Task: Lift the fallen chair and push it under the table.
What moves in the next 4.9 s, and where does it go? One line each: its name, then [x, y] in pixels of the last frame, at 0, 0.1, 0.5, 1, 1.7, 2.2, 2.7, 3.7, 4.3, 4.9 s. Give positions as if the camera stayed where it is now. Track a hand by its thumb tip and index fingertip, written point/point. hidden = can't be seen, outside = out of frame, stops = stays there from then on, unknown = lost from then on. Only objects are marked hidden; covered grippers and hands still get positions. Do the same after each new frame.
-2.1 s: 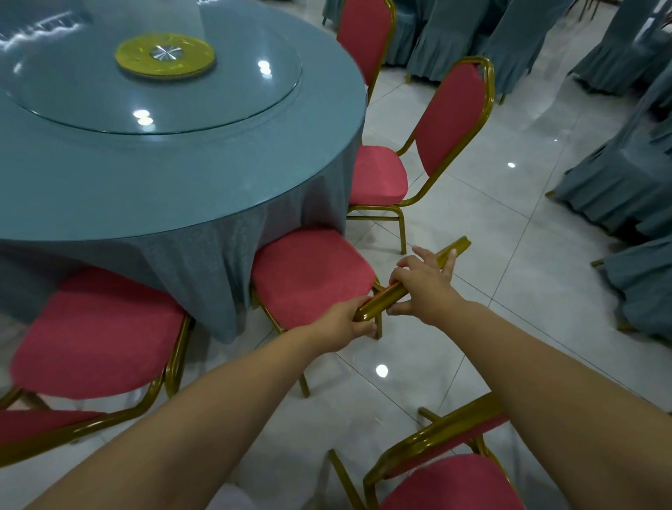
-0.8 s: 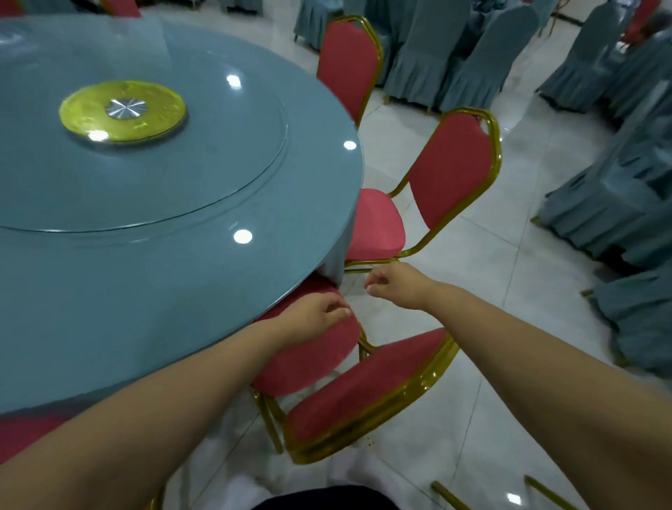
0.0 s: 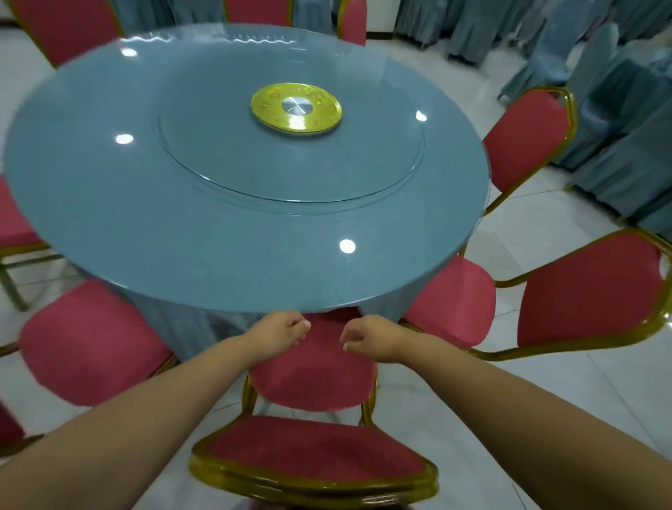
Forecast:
red chair with gold frame: [313, 415] [313, 415] [313, 415] [313, 415] [313, 415] [313, 415] [313, 415] [313, 415] [488, 295] [459, 289]
red chair with gold frame: [84, 352] [84, 352] [84, 352] [329, 420] [333, 468] [321, 446] [319, 424] [321, 410] stops
left hand: [307, 323]/[304, 337] [310, 328]/[306, 341] [326, 382]/[326, 384] outside outside outside outside outside/[648, 414] outside outside
right hand: [344, 344]/[341, 341] [346, 350]/[343, 347] [374, 396]/[364, 393] outside outside outside outside outside outside outside/[670, 256]

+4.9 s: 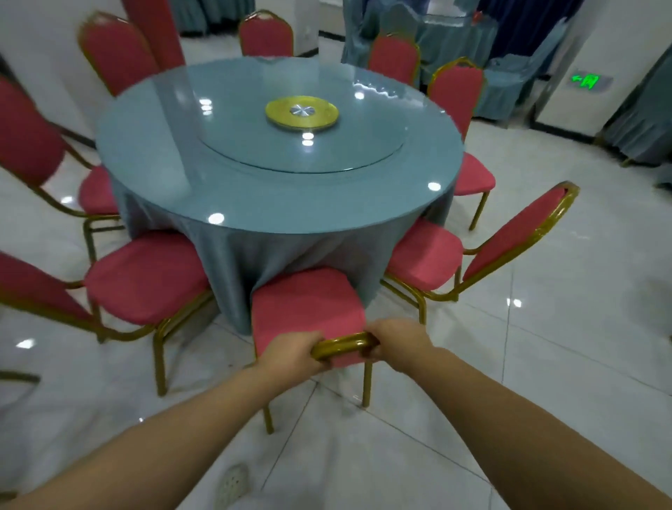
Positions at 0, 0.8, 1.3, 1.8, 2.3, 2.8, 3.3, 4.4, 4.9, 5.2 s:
red chair with gold frame: [313, 321] [307, 319] [311, 310] [295, 324] stops
red chair with gold frame: [457, 252] [457, 252] [457, 252] [457, 252] [457, 252] [457, 236] [449, 237] [459, 238] [462, 234] [385, 264]
left hand: [333, 360]/[324, 355] [318, 360]/[318, 350] [332, 338]/[329, 331] [476, 306]/[459, 304] [542, 260]/[535, 258] [575, 208]/[566, 209] [562, 209]/[551, 208] [580, 202]/[564, 200] [591, 171]/[583, 186] [599, 151]/[595, 154]
right hand: [363, 351]/[366, 343] [344, 348]/[355, 334] [362, 327]/[369, 317] [505, 308]/[483, 291] [587, 251]/[572, 245] [582, 190]/[568, 183] [572, 190]/[570, 187] [580, 186]/[576, 184] [588, 177]/[575, 177] [608, 154]/[590, 150]

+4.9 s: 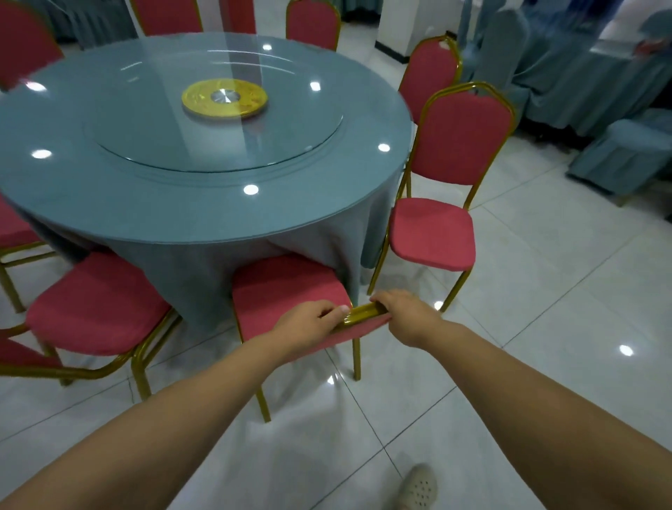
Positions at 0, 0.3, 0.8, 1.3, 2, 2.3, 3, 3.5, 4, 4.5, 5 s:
red chair with gold frame: [299, 307] [317, 313] stops
red chair with gold frame: [446, 187] [446, 187] [446, 187] [446, 187] [446, 187] [446, 187] [432, 183] [436, 193] [451, 204] [437, 204] [421, 207]
left hand: [349, 305]/[340, 324] [454, 280]/[453, 283] [558, 248]/[557, 250] [572, 185]/[578, 186] [555, 146]/[561, 146] [548, 128]/[551, 127] [505, 92]/[483, 92] [510, 96]/[487, 90] [554, 112]/[529, 101] [560, 147]/[554, 140] [542, 158]/[541, 151]
right hand: [383, 314]/[369, 303] [497, 294]/[477, 273] [619, 262]/[598, 252] [624, 197]/[606, 193] [605, 144]/[590, 145] [594, 118]/[580, 120] [518, 83]/[509, 88] [489, 80]/[479, 82] [512, 92]/[508, 93] [547, 116]/[540, 115] [543, 129]/[536, 125]

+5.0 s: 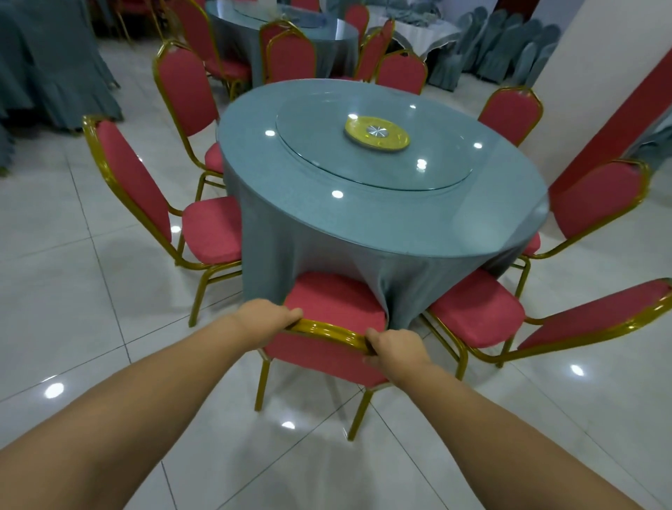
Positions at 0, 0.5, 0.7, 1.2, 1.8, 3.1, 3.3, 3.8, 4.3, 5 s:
red chair with gold frame: [331, 324] [343, 313] [344, 312] [342, 313] [329, 308] [316, 330] stops
red chair with gold frame: [506, 315] [506, 315] [506, 315] [506, 315] [506, 315] [506, 315] [506, 315] [551, 299] [535, 301] [529, 310]
left hand: [277, 329]/[288, 325] [292, 304]/[312, 295] [297, 302]/[313, 293] [326, 304]/[315, 299] [314, 299]/[305, 295] [662, 376]/[655, 371] outside/[669, 351] outside/[669, 305] outside/[663, 295] outside
right hand: [362, 353]/[372, 342] [382, 326]/[389, 315] [384, 325]/[391, 316] [381, 325]/[391, 317] [368, 315]/[378, 304] outside outside outside outside/[671, 284] outside

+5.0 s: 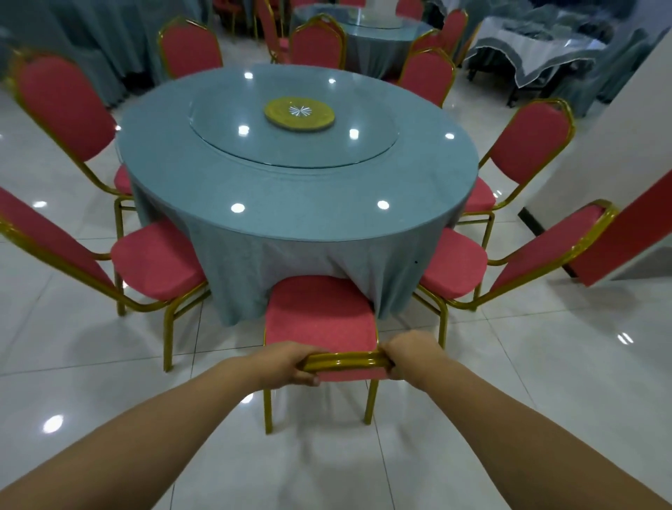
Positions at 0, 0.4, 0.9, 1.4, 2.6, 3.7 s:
red chair with gold frame: [488, 261] [488, 261] [488, 261] [488, 261] [512, 244] [520, 248]
left hand: [321, 380]/[331, 367] [318, 367]/[329, 351] [379, 355]/[359, 351] [431, 337]/[406, 337] [587, 250]/[578, 250] [593, 260]/[579, 260]
right hand: [389, 366]/[387, 361] [385, 357]/[380, 350] [431, 364]/[430, 348] [502, 346]/[489, 330] [629, 236]/[618, 220] [623, 233]/[609, 218]

